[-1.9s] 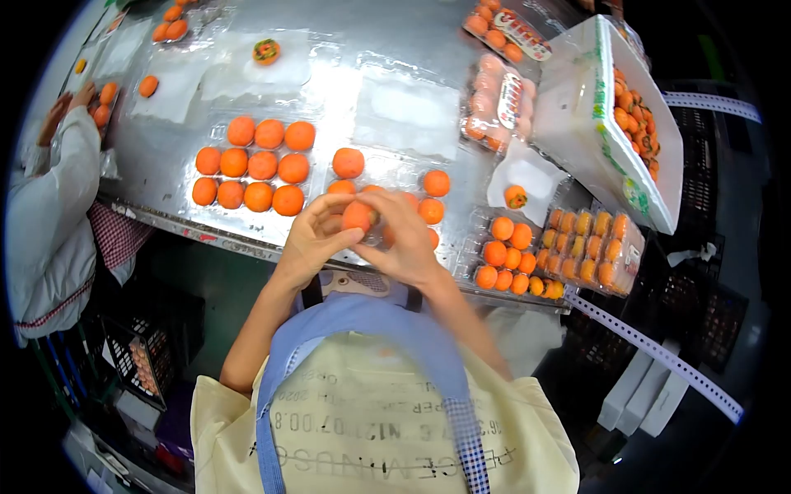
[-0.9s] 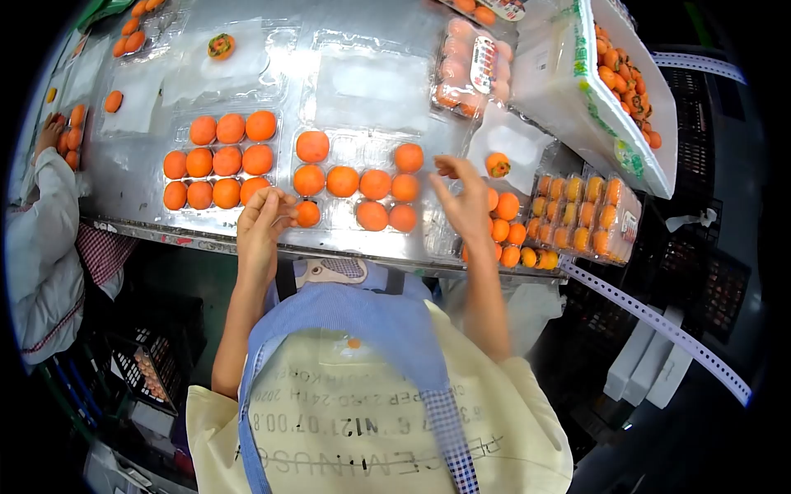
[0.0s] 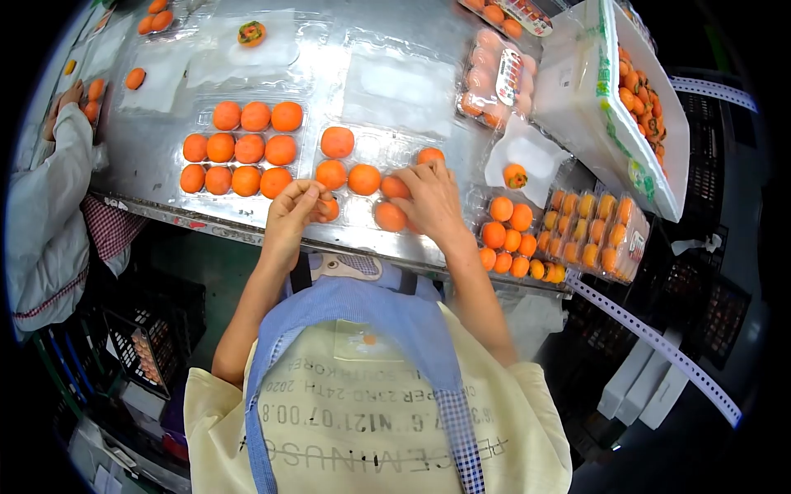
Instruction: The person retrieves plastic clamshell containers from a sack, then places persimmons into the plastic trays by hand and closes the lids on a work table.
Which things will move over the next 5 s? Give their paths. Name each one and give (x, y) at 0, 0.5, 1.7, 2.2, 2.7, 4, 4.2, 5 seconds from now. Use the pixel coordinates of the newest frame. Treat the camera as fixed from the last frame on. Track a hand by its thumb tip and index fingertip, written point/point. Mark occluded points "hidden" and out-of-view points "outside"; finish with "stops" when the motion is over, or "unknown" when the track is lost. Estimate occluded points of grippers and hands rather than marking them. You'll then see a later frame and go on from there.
orange persimmon: (397, 186) (373, 208) (351, 208) (351, 209) (381, 206) (361, 219) (361, 216) (351, 211)
left hand: (313, 188)/(322, 191) (350, 199)/(369, 187) (359, 235)/(348, 185) (358, 234)/(343, 186) (338, 217)/(325, 180) (342, 220)/(364, 193) (355, 238)/(358, 186) (358, 235)/(349, 195)
right hand: (398, 200)/(399, 178) (382, 223)/(388, 184) (364, 221)/(370, 193) (356, 230)/(364, 180) (413, 197)/(366, 191) (354, 245)/(372, 184) (358, 250)/(376, 178) (358, 228)/(360, 188)

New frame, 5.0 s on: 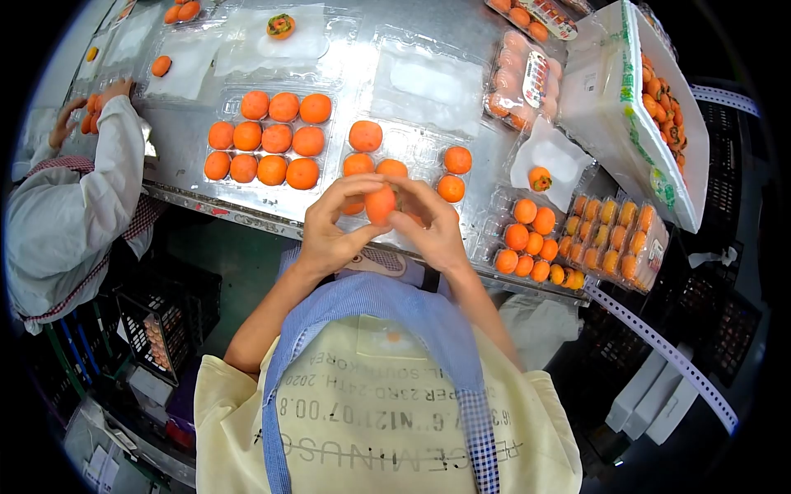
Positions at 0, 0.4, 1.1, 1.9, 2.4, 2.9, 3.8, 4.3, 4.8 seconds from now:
orange persimmon: (379, 203) (381, 206) (376, 200) (713, 160) hidden hidden hidden hidden hidden
orange persimmon: (420, 215) (420, 215) (420, 215) (420, 215) (420, 215) (418, 213) (408, 228) (401, 227) (397, 219)
left hand: (386, 226)/(379, 186) (387, 228)/(379, 184) (378, 223)/(369, 178) (360, 199)/(353, 170) (294, 179)/(309, 181) (288, 178)/(302, 193) (381, 205)/(418, 211) (396, 241)/(397, 196) (401, 247)/(395, 194)
right hand: (387, 219)/(389, 180) (399, 210)/(391, 181) (410, 200)/(390, 187) (713, 160)/(713, 168) (527, 178)/(535, 161) (422, 231)/(427, 200) (403, 258)/(419, 203) (397, 252)/(410, 203) (398, 238)/(404, 190)

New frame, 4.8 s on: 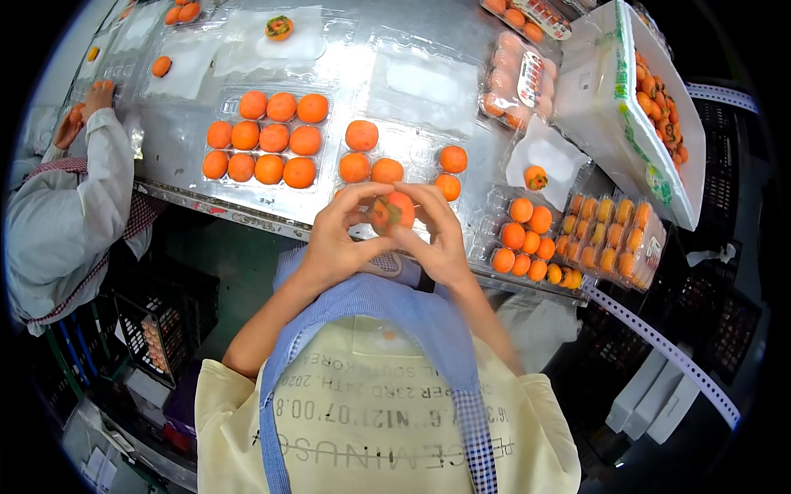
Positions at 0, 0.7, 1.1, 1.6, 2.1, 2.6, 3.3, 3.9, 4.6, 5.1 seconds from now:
orange persimmon: (392, 214) (390, 212) (382, 208) (384, 206) (401, 208) (395, 209) (700, 181) hidden hidden hidden
orange persimmon: (387, 172) (387, 172) (387, 172) (387, 172) (387, 172) (387, 172) (387, 172) (387, 172) (385, 172) (393, 195)
left hand: (396, 242)/(390, 190) (394, 238)/(385, 188) (388, 230)/(375, 179) (384, 229)/(372, 178) (389, 243)/(382, 178) (378, 230)/(378, 181) (333, 192)/(335, 171) (242, 174)/(254, 199) (287, 187)/(295, 212) (377, 195)/(390, 180)
right hand: (393, 233)/(398, 185) (420, 200)/(399, 189) (404, 209)/(395, 188) (411, 207)/(397, 188) (416, 219)/(398, 188) (387, 236)/(401, 184) (701, 187)/(692, 172) (459, 195)/(460, 184) (387, 186)/(385, 155) (384, 219)/(400, 173)

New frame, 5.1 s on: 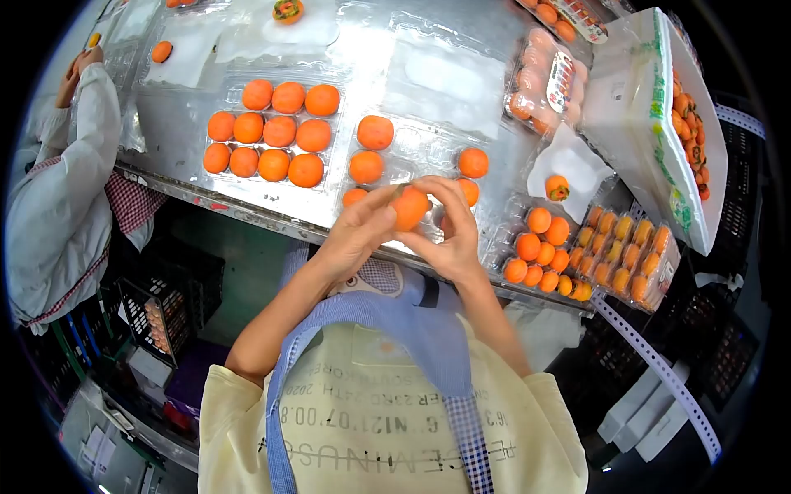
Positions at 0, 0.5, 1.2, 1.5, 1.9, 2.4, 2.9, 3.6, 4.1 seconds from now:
orange persimmon: (408, 207) (410, 214) (418, 213) (636, 167) hidden hidden hidden hidden hidden
orange persimmon: (472, 162) (472, 162) (472, 162) (472, 162) (472, 162) (472, 162) (475, 164) (410, 203) (405, 197)
left hand: (390, 209)/(405, 188) (414, 245)/(408, 187) (417, 241)/(409, 183) (403, 225)/(396, 184) (398, 219)/(400, 197) (401, 219)/(404, 204) (402, 221)/(404, 207) (390, 208)/(408, 190) (394, 216)/(395, 176)
right hand: (397, 235)/(417, 186) (423, 228)/(425, 196) (418, 236)/(423, 190) (644, 182)/(635, 155) (533, 156)/(535, 128) (478, 182)/(480, 149) (481, 182)/(487, 150) (406, 234)/(414, 187) (398, 227)/(409, 175)

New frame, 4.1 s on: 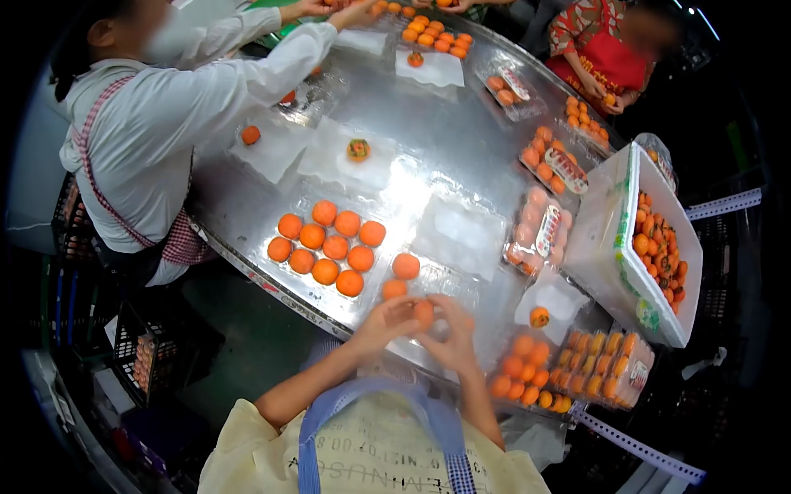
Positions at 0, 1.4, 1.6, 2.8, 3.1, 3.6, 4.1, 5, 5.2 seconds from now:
orange persimmon: (423, 314) (672, 272) hidden hidden hidden hidden hidden hidden hidden
orange persimmon: (405, 266) (405, 266) (405, 266) (407, 306) (413, 308) (396, 314) (344, 281) (426, 317) (507, 294)
orange persimmon: (394, 290) (394, 290) (394, 290) (394, 290) (394, 290) (394, 290) (393, 291) (438, 304) (523, 289)
left hand: (415, 324)/(419, 298) (389, 303)/(383, 283) (386, 301)/(381, 283) (412, 328)/(408, 287) (412, 329)/(411, 289) (379, 298)/(409, 303) (343, 286)/(354, 264) (425, 354)/(441, 325) (423, 343)/(432, 315)
right hand: (416, 332)/(431, 297) (654, 270)/(643, 252) (445, 278)/(452, 256) (423, 310)/(412, 297) (414, 324)/(421, 296) (402, 334)/(415, 298) (400, 306)/(402, 284) (458, 304)/(431, 297) (542, 295)/(526, 284)

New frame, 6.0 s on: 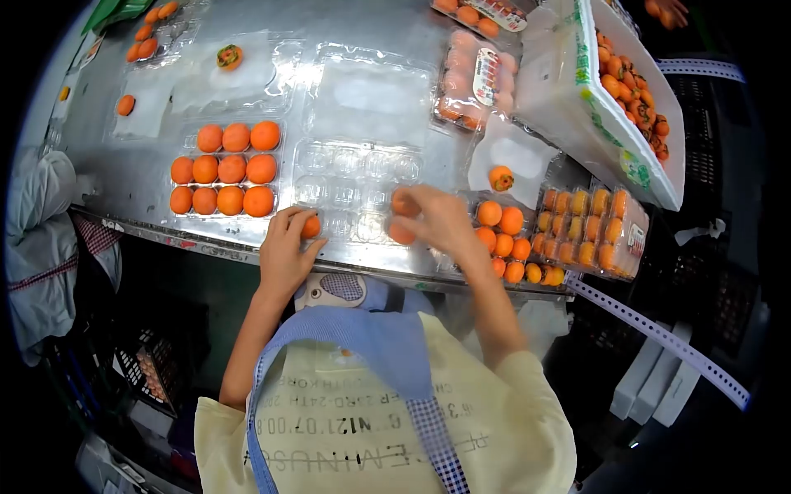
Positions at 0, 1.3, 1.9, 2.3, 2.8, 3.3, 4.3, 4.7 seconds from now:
orange persimmon: (308, 225) (312, 232) (313, 248) (326, 257) (332, 241) (357, 256) (662, 189) hidden
orange persimmon: (405, 201) (431, 228) (407, 237) (390, 244) (367, 254) (374, 247) (635, 167) hidden
orange persimmon: (402, 230) (434, 235) (416, 250) (403, 260) (385, 274) (379, 260) (631, 203) hidden
clear plastic clamshell container: (361, 146) (366, 192) (370, 191) (369, 186) (354, 182) stops
left hand: (320, 238)/(312, 212) (310, 229)/(306, 215) (301, 223)/(330, 242) (313, 230)/(344, 254) (333, 249)/(346, 227) (355, 278)/(358, 242) (315, 237)/(315, 221) (316, 247)/(307, 202)
right hand: (403, 216)/(407, 199) (441, 218)/(417, 212) (411, 199)/(409, 178) (397, 214)/(397, 198) (375, 252)/(353, 235) (356, 271)/(355, 248) (674, 210)/(651, 159) (651, 107)/(669, 102)

